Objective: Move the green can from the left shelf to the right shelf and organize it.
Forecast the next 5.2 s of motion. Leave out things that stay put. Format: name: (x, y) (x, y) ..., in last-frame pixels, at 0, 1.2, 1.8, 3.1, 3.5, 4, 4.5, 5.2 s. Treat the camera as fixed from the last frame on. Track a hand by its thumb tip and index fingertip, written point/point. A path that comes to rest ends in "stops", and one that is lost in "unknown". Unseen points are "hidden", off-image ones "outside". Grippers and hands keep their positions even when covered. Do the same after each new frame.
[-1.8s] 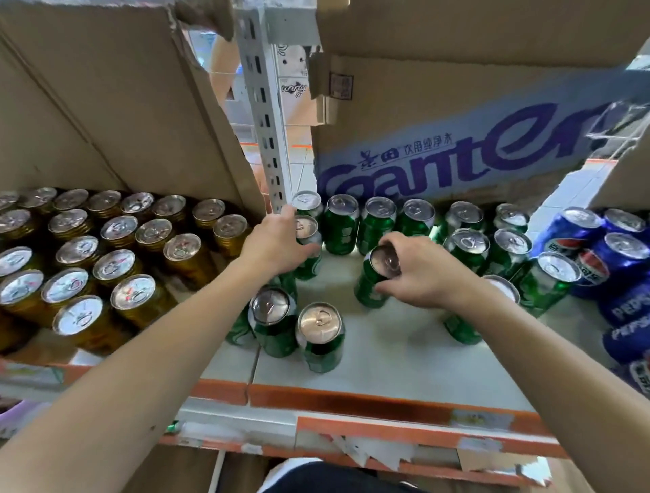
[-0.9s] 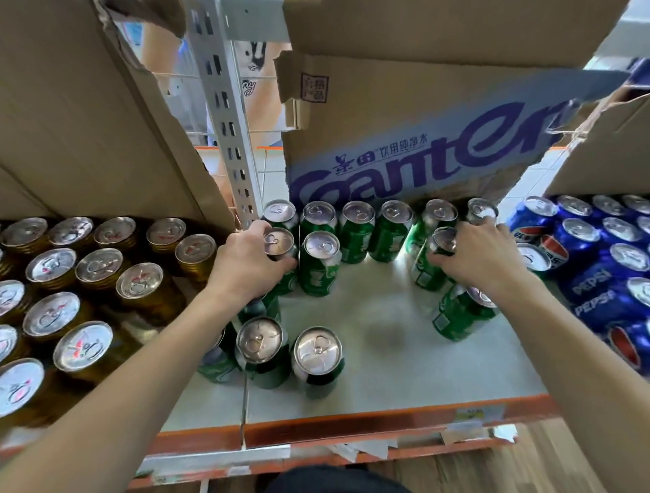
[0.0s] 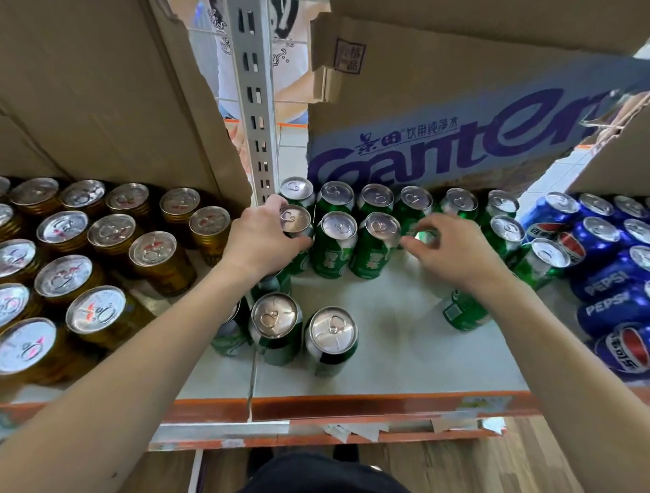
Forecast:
green soda can: (539, 264) (486, 250) (506, 243) (495, 251) (501, 256) (498, 248) (489, 247) (494, 247)
green soda can: (467, 308) (467, 308) (501, 282) (455, 261) (452, 246) stops
left hand: (312, 235)/(286, 204) (316, 240)/(287, 208) (372, 240)/(339, 200) (480, 258)/(467, 214) (479, 245)/(455, 208) (478, 251)/(459, 207) (470, 255)/(451, 203) (285, 274)/(255, 253)
right hand: (401, 237)/(417, 231) (465, 249)/(484, 206) (509, 290)/(503, 244) (505, 261)/(501, 218) (505, 259)/(504, 220) (507, 258)/(536, 188) (484, 259)/(510, 187) (325, 369)/(318, 300)

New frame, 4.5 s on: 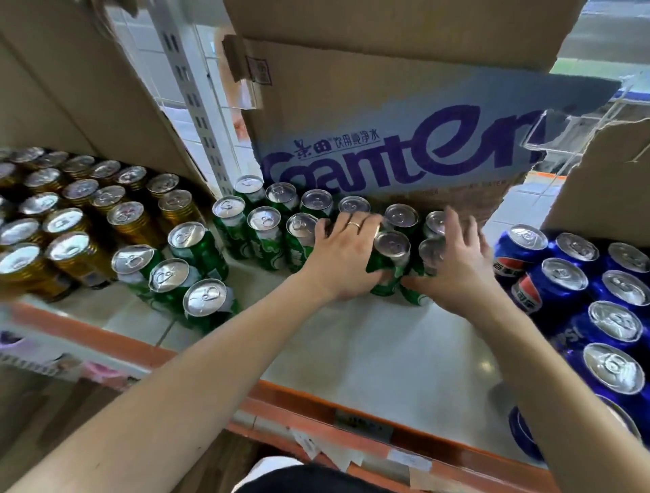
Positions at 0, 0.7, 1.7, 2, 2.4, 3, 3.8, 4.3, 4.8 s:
green soda can: (426, 269) (436, 271) (436, 271) (436, 271) (436, 271) (436, 271) (436, 271) (431, 269) (430, 304)
green soda can: (211, 306) (208, 311) (260, 268) (247, 268) (233, 264) (243, 256) stops
green soda can: (178, 288) (178, 288) (178, 288) (178, 288) (178, 288) (188, 305) (337, 284) stops
green soda can: (142, 272) (142, 272) (142, 272) (142, 272) (142, 272) (132, 288) (288, 275) hidden hidden
left hand: (387, 269)/(378, 213) (196, 244)/(186, 226) (190, 248)/(203, 237) (203, 248)/(206, 233) (184, 251)/(201, 229) (142, 284)/(147, 258) (312, 264)/(279, 241) (334, 293)/(320, 239) (339, 301)/(336, 246)
right hand: (403, 276)/(448, 207) (187, 326)/(212, 271) (244, 271)/(267, 234) (226, 258)/(264, 246) (203, 261)/(242, 235) (164, 319)/(197, 277) (320, 292)/(357, 263) (395, 269)/(422, 252) (421, 316)/(443, 278)

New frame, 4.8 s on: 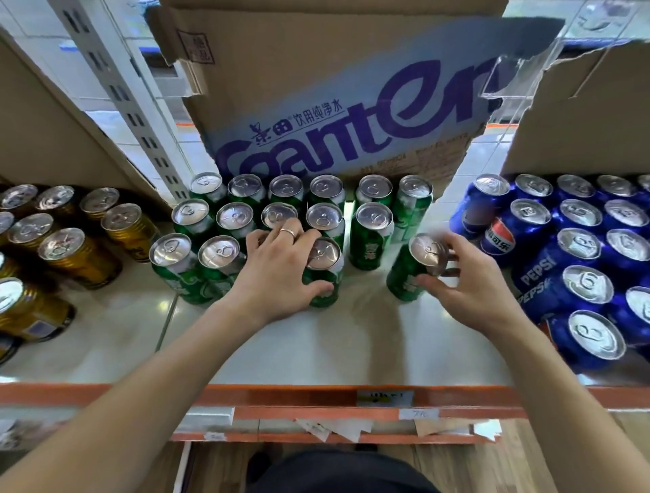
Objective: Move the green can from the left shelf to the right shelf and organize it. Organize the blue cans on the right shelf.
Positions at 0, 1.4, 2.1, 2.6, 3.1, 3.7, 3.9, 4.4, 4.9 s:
green soda can: (416, 266) (361, 269) (368, 268) (369, 269) (369, 269) (367, 271) (370, 272) (370, 272) hidden
left hand: (334, 285)/(317, 230) (242, 300)/(163, 242) (266, 292)/(169, 259) (156, 223)/(201, 218) (153, 230)/(198, 222) (154, 224)/(176, 218) (201, 212)/(203, 189) (506, 395)/(501, 329) outside
right hand: (415, 280)/(427, 238) (372, 253)/(400, 231) (311, 295)/(390, 248) (421, 190)/(419, 193) (412, 227)/(428, 217) (384, 247)/(390, 233) (401, 258)/(418, 235) (628, 438)/outside outside

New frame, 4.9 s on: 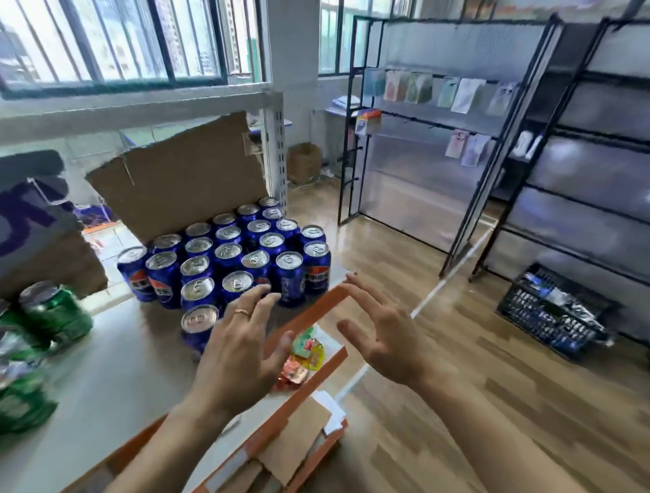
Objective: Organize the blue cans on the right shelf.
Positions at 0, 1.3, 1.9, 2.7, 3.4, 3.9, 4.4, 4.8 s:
blue Pepsi can: hidden (276, 214) (278, 215) (291, 216) (282, 215) stops
blue Pepsi can: hidden (286, 236) (286, 236) (286, 236) (287, 229) (300, 226) (298, 222) (298, 222)
blue Pepsi can: (312, 236) (312, 236) (316, 234) (319, 232) (315, 238) (327, 234) (321, 233) (314, 242)
blue Pepsi can: (317, 266) (317, 266) (317, 266) (317, 266) (317, 266) (317, 266) (317, 262) (303, 266)
left hand: (291, 334)/(277, 296) (268, 218)/(259, 207) (285, 215)/(274, 202) (298, 211)/(282, 205) (302, 222)/(278, 227) (303, 208)/(287, 221) (334, 261)/(303, 252) (318, 264)/(283, 262)
right hand: (336, 321)/(338, 282) (305, 225)/(301, 222) (309, 222)/(290, 223) (315, 223)/(299, 221) (320, 252)/(305, 230) (329, 250)/(317, 225) (324, 254)/(315, 225) (319, 256)/(308, 232)

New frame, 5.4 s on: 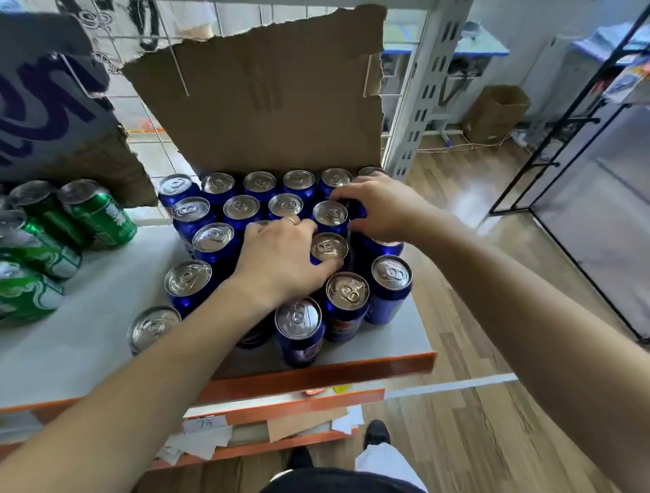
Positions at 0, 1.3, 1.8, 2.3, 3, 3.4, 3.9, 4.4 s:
blue Pepsi can: (329, 253) (338, 244) (340, 239) stops
blue Pepsi can: (346, 304) (342, 293) (334, 287) (311, 309) stops
blue Pepsi can: (300, 329) (300, 329) (300, 329) (300, 329) (303, 330) (274, 332) (271, 330) (263, 325)
blue Pepsi can: hidden (284, 278) (286, 279) (286, 279) (286, 279) (286, 279) (286, 279) (296, 286)
blue Pepsi can: (254, 333) (254, 333) (254, 333) (254, 333) (238, 314) (213, 343) (205, 346) (193, 345)
left hand: (344, 256)/(315, 233) (291, 280)/(285, 258) (268, 255)/(295, 212) (261, 258)/(297, 238) (250, 338)/(243, 280) (227, 362)/(230, 297) (219, 359)/(217, 300) (273, 347)/(265, 279)
right hand: (350, 223)/(331, 190) (336, 306)/(345, 265) (314, 290)/(313, 248) (289, 324)/(303, 278) (296, 363)/(314, 317) (264, 366)/(284, 309) (293, 297)/(263, 251) (291, 294)/(278, 262)

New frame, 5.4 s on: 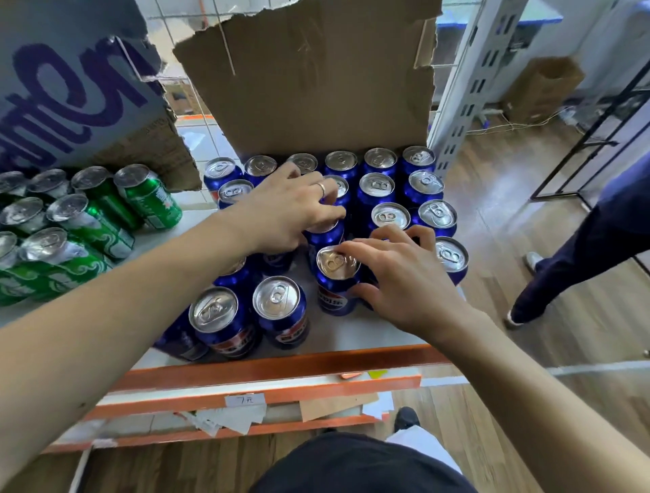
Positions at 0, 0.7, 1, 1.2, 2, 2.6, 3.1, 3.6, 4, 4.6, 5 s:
blue Pepsi can: (280, 310) (280, 310) (280, 310) (280, 310) (279, 319) (279, 283) (279, 271) stops
blue Pepsi can: (324, 236) (344, 226) stops
blue Pepsi can: (274, 260) (268, 237) (280, 240) (302, 238) (297, 228) stops
blue Pepsi can: (234, 274) (234, 274) (234, 274) (234, 274) (235, 262) (249, 232) stops
blue Pepsi can: (221, 321) (221, 321) (221, 321) (221, 321) (221, 321) (221, 321) (223, 323) (262, 329) (249, 322) (204, 333) (166, 289)
blue Pepsi can: (181, 340) (181, 340) (181, 340) (181, 340) (181, 340) (181, 340) (175, 311) (240, 277) (239, 271) (195, 262) (195, 262)
left hand: (303, 233)/(340, 208) (287, 246)/(268, 202) (292, 247)/(282, 207) (312, 246)/(307, 203) (247, 262)/(229, 237) (213, 257)/(210, 217) (178, 338)/(174, 282) (245, 298)/(237, 246) (237, 300)/(237, 259) (187, 361)/(192, 302) (183, 316)/(164, 278)
right hand: (348, 294)/(341, 246) (334, 294)/(339, 249) (339, 293)/(347, 242) (339, 292)/(346, 239) (273, 326)/(266, 280) (280, 296)/(294, 251) (211, 349)/(231, 293) (259, 360)/(269, 306) (233, 350)/(248, 299) (182, 356)/(203, 307) (162, 304)/(169, 273)

